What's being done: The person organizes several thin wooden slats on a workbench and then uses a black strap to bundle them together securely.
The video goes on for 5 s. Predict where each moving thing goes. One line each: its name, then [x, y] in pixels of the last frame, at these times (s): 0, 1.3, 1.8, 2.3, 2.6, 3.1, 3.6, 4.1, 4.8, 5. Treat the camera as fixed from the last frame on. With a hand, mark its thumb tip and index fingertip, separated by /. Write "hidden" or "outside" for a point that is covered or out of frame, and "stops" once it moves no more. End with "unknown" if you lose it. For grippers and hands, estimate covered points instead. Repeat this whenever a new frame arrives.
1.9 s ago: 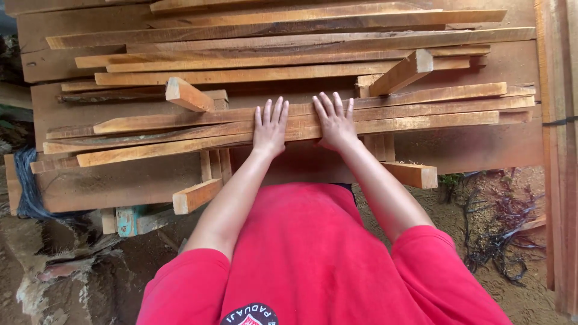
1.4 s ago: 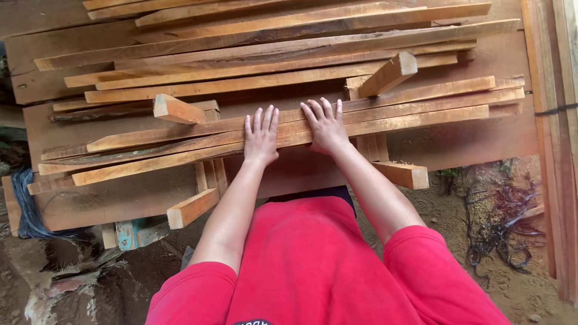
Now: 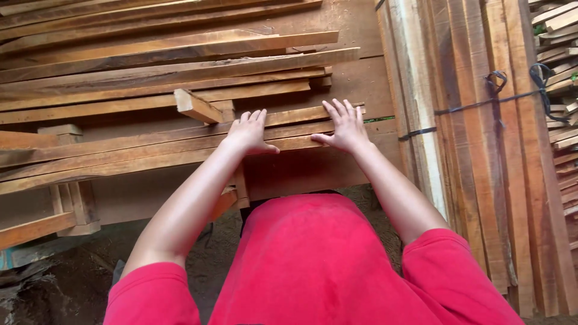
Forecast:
bunch of thin wooden slats: [158, 152] [183, 141] [177, 150] [172, 153] [169, 155] [175, 154] [180, 149] [175, 154] stops
left hand: [276, 151]/[263, 110] [289, 136]/[279, 120] stops
right hand: [314, 139]/[325, 102] [329, 108]/[333, 114] [311, 123]/[311, 128] [318, 122]/[317, 127] [335, 120]/[335, 124] [334, 121]/[332, 126] [333, 118]/[332, 124] [318, 124]/[317, 127] [306, 124]/[307, 129] [307, 125]/[305, 130]

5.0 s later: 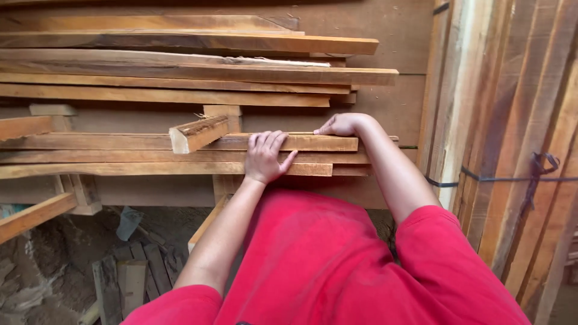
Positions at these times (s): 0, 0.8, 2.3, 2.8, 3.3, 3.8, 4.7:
right hand: [321, 131]/[319, 134] [390, 130]/[390, 130] [388, 95]/[355, 111] [353, 97]/[347, 122] [321, 110]/[322, 127] [330, 147]/[331, 140] [345, 146]/[349, 140]

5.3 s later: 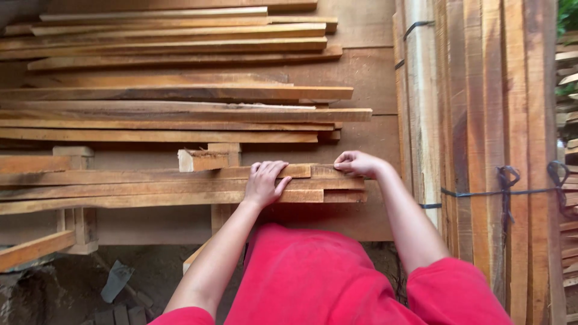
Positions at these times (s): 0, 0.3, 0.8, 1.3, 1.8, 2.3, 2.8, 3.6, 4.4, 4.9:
left hand: [289, 178]/[287, 163] [305, 175]/[304, 162] [325, 177]/[324, 163] [294, 173]/[284, 160] [296, 172]/[286, 161] [285, 179]/[272, 159] [285, 179]/[273, 157] [289, 174]/[278, 159] [296, 168]/[284, 165] [294, 172]/[280, 166]
right hand: [336, 168]/[337, 164] [336, 162]/[333, 167] [329, 157]/[329, 170] [318, 157]/[323, 164] [355, 171]/[354, 172] [357, 178]/[361, 173] [352, 176]/[351, 173] [352, 178]/[348, 175] [356, 177]/[352, 176] [362, 174]/[363, 169]

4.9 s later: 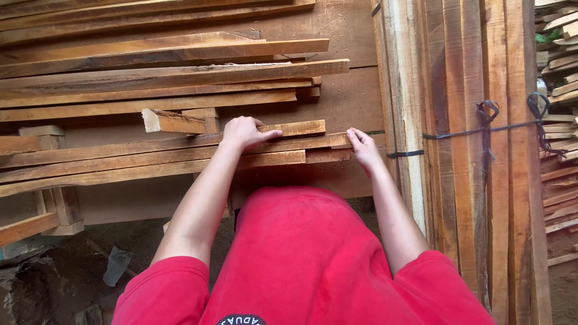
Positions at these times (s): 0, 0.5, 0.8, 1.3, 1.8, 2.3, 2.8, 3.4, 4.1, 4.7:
right hand: [349, 131]/[350, 128] [341, 137]/[350, 131] [328, 138]/[336, 132] [319, 145]/[329, 133] [326, 148]/[329, 133] [327, 149]/[332, 134] [316, 143]/[333, 129] [323, 143]/[326, 128] [321, 150]/[326, 142] [319, 149]/[320, 137]

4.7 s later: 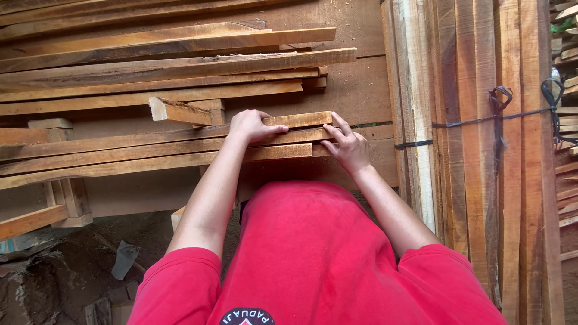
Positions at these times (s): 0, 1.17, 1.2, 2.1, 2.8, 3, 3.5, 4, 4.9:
left hand: [284, 130]/[272, 122] [283, 129]/[270, 120] [283, 129]/[270, 121] [280, 135]/[270, 117] [280, 141]/[265, 121] [280, 140]/[266, 121] [280, 140]/[266, 121] [280, 145]/[268, 116] [286, 158]/[278, 142]
right hand: [325, 140]/[326, 127] [327, 80]/[316, 100] [327, 80]/[314, 101] [351, 110]/[351, 111] [340, 136]/[339, 141] [340, 136]/[339, 141] [336, 136]/[336, 142] [344, 127]/[341, 129] [346, 124]/[339, 125]

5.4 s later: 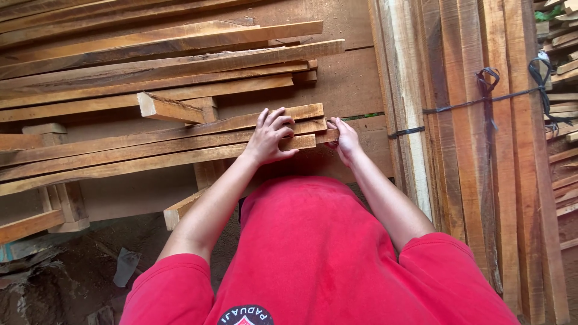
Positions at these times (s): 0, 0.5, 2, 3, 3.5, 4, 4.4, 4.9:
left hand: [295, 150]/[290, 136] [291, 151]/[286, 136] [252, 120]/[240, 120] [255, 124]/[243, 119] [261, 133]/[247, 121] [266, 127]/[254, 116] stops
right hand: [339, 116]/[334, 117] [351, 108]/[331, 117] [298, 147]/[297, 132] [339, 95]/[321, 103] [347, 91]/[321, 100] [331, 90]/[311, 107] [326, 92]/[309, 103] [331, 99]/[314, 104]

